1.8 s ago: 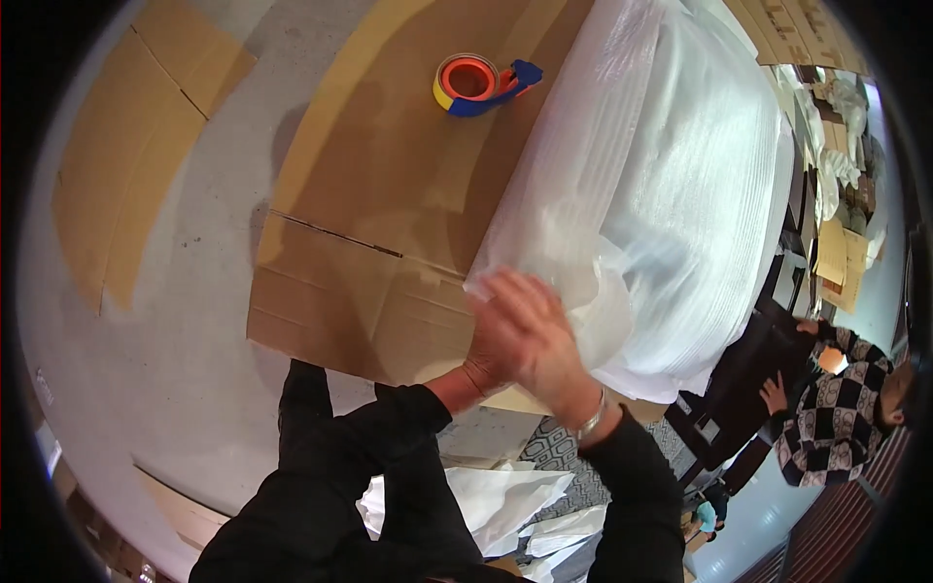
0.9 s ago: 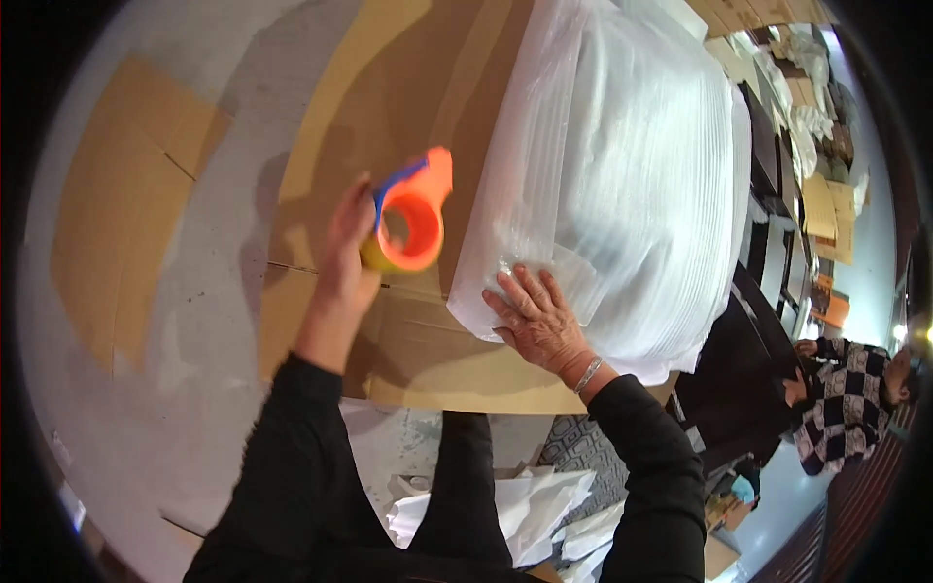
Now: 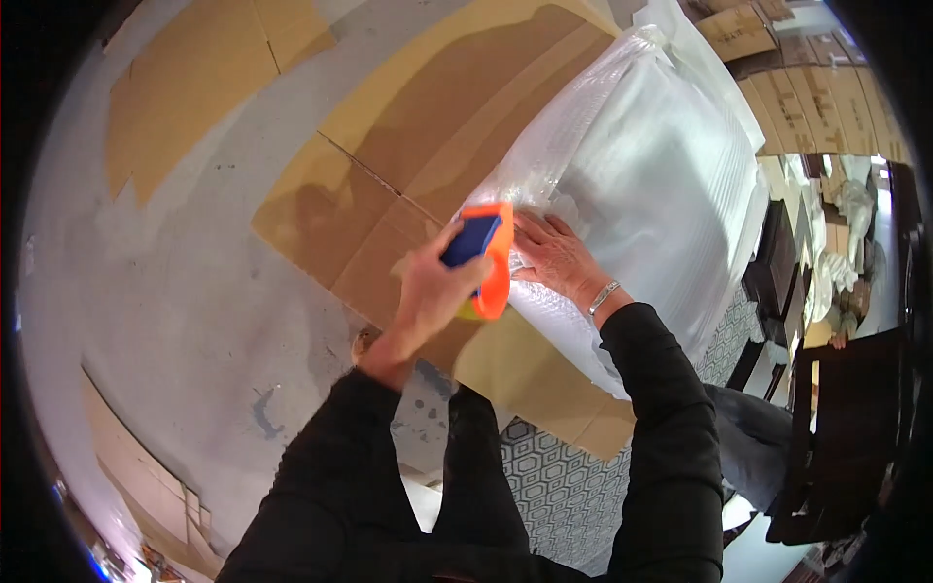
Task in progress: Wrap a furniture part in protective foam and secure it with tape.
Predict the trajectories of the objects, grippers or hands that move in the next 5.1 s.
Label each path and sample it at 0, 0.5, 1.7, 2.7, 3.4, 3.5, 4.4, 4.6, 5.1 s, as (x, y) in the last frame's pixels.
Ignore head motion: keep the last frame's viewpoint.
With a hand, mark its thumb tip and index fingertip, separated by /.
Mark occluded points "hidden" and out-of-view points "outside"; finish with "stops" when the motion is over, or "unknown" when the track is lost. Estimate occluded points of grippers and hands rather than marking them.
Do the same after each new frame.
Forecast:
orange and blue tape dispenser: (483, 259) (549, 372) (321, 432) (411, 165) (430, 149) stops
dark carved wooden panel: (845, 434) (845, 434) (845, 434) (798, 225) (779, 235) (779, 235) (833, 306) (816, 298) (794, 268)
left hand: (484, 267)/(461, 236) (553, 388)/(523, 354) (312, 394)/(319, 383) (394, 205)/(427, 154) (519, 153)/(501, 182) (567, 169)/(533, 193) (708, 152)/(713, 105) (651, 193)/(662, 145) unknown
right hand: (518, 275)/(509, 233) (525, 254)/(522, 230) (690, 368)/(682, 351) (680, 383)/(659, 380) (611, 411)/(598, 402) (624, 425)/(613, 419) (712, 492)/(702, 484) (703, 486)/(692, 485) (714, 448)/(698, 439)

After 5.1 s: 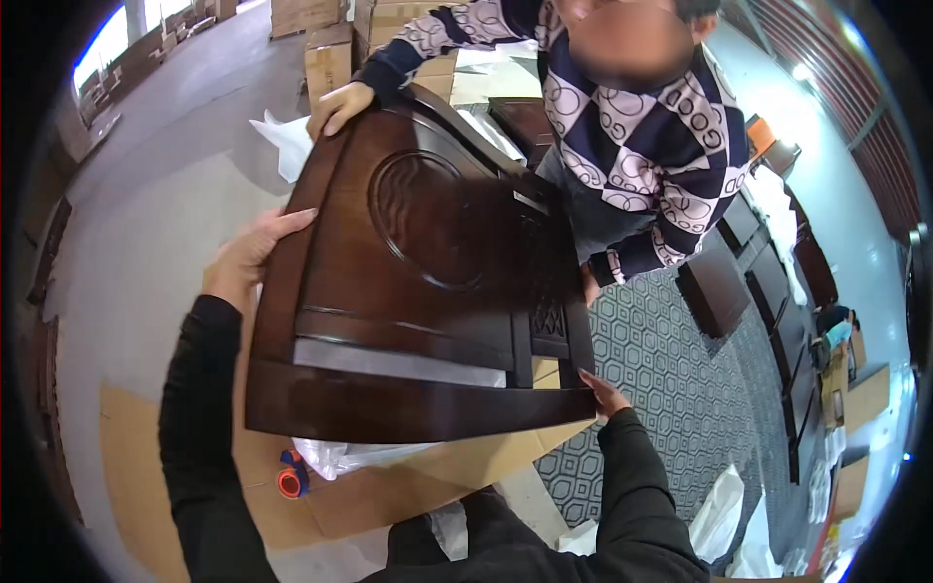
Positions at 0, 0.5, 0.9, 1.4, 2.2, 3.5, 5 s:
dark carved wooden panel: (430, 277) (422, 301) (403, 349) (379, 326) (388, 328) (374, 377) (299, 434)
left hand: (310, 203)/(323, 212) (304, 272)/(287, 284) (269, 378)/(268, 387) (263, 355)/(264, 356) (271, 360)/(267, 372) (238, 425)/(247, 424) outside
right hand: (583, 375)/(579, 376) (571, 330)/(563, 336) (550, 321)/(554, 325) (502, 290)/(514, 274) (493, 293)/(507, 285) (519, 324)/(519, 336) (426, 385)/(407, 401)

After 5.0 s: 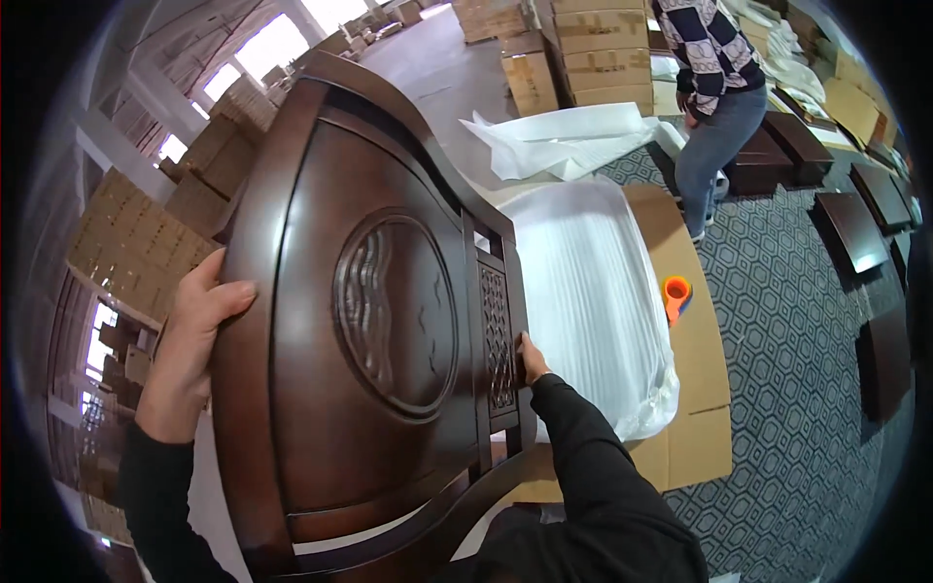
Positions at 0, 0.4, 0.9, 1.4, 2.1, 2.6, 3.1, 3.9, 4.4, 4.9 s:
dark carved wooden panel: (394, 321) (433, 341) (674, 348) (663, 351) (559, 299) (557, 301) (546, 319) (505, 232) (549, 355) (563, 388)
left hand: (248, 284)/(265, 251) (407, 180)/(413, 176) (539, 298)/(539, 299) (526, 378)/(522, 389) (439, 328)/(437, 340) (439, 329)/(430, 339) (428, 323)/(431, 332) (297, 280)/(313, 266) (358, 378)/(369, 364) (416, 413)/(421, 422)
right hand: (524, 330)/(508, 346) (517, 196)/(489, 188) (780, 258)/(761, 224) (786, 282)/(788, 293) (658, 259)/(667, 260) (650, 255)/(663, 256) (657, 261)/(668, 267) (755, 104)/(728, 84) (743, 254)/(717, 234) (703, 340)/(701, 353)

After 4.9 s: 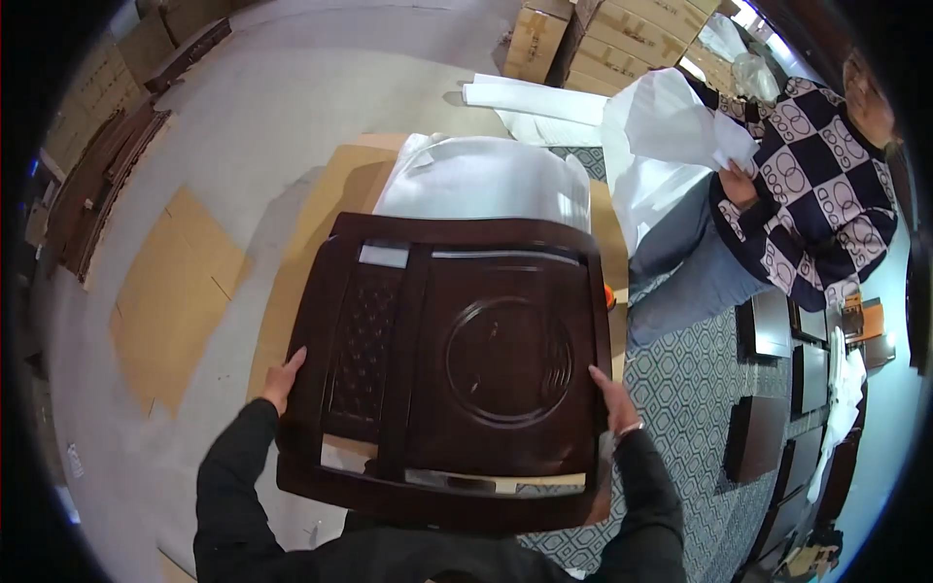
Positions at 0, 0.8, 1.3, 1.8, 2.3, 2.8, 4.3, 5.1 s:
dark carved wooden panel: (452, 364) (472, 269) (469, 258) stops
left hand: (301, 348)/(303, 354) (349, 242)/(337, 248) (350, 237)/(337, 252) (352, 234)/(335, 242) stops
right hand: (596, 369)/(588, 375) (591, 295)/(599, 312) (598, 278)/(608, 289) (595, 277)/(605, 293) (592, 280)/(597, 300) (593, 282)/(598, 302) (595, 277)/(598, 297) (597, 279)/(605, 295)

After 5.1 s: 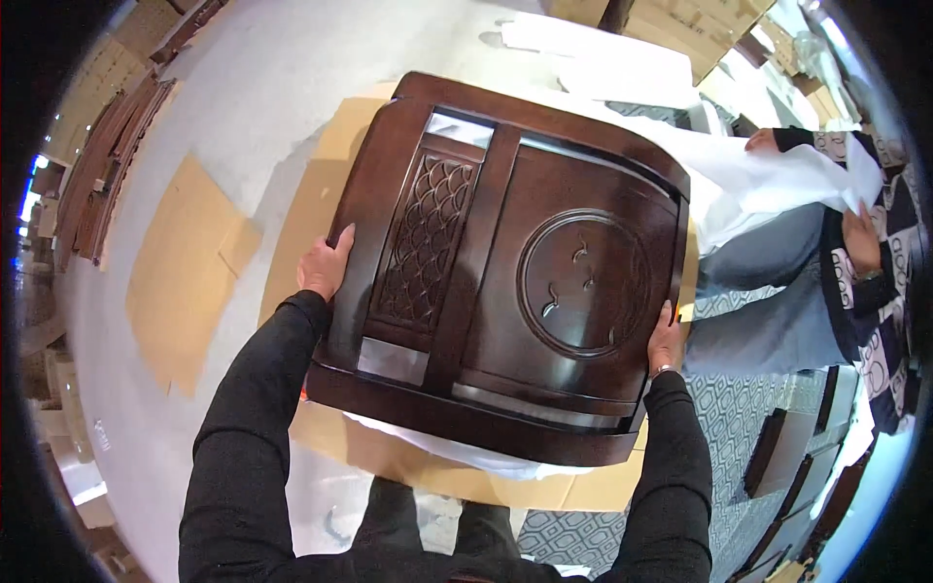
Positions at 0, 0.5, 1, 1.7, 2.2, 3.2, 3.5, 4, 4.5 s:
dark carved wooden panel: (503, 270) (495, 300) (413, 332) (414, 335) (491, 329) (492, 311) (488, 341) (437, 369) (429, 353)
left hand: (350, 232)/(326, 243) (294, 384)/(302, 380) (283, 424)/(305, 417) (227, 363)/(237, 360) (352, 175)/(341, 173) (340, 404)/(347, 397) (306, 397)/(325, 387) (242, 366)/(260, 367) (257, 371)/(276, 369)
right hand: (666, 301)/(669, 314) (649, 370)/(643, 379) (463, 476)/(457, 477) (559, 299)/(560, 302) (605, 434)/(608, 430) (658, 244)/(664, 257) (660, 306)/(659, 308) (599, 385)/(575, 391) (597, 306)/(601, 277)

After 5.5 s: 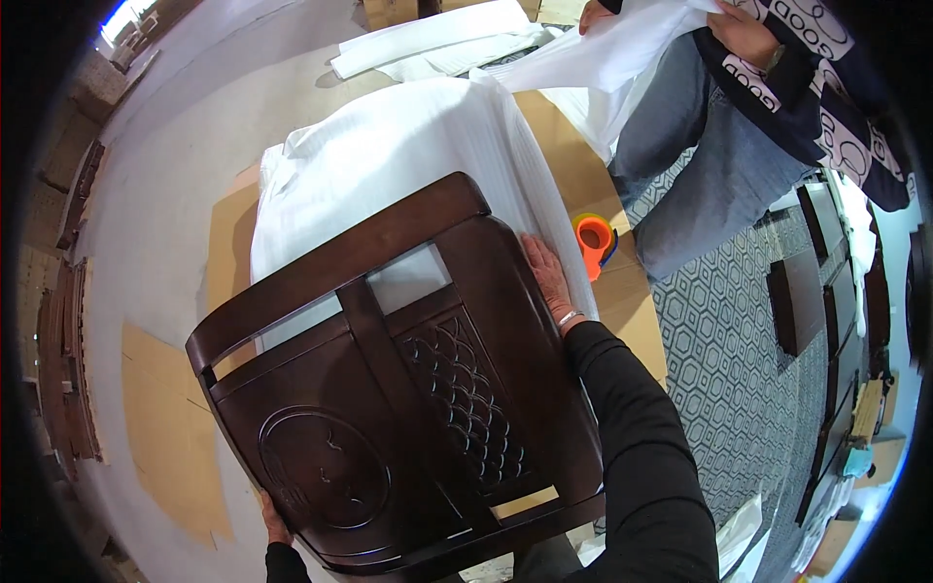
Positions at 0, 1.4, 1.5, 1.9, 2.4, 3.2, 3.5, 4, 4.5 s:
dark carved wooden panel: (401, 401) (410, 402) (410, 399) (383, 426) (332, 528) (353, 495) (358, 491) (359, 491) (360, 483)
left hand: (260, 491)/(279, 483) (277, 491)/(296, 486) (276, 492)/(295, 484) (266, 502)/(285, 492) outside outside outside outside/(275, 581) outside/(278, 576)
right hand: (522, 269)/(514, 241) (509, 249)/(498, 220) (521, 238)/(518, 213) (511, 294)/(533, 296) (390, 424)/(424, 426) (502, 279)/(528, 265) (502, 291)/(521, 261) (513, 320)/(525, 287) (358, 316)/(342, 281)

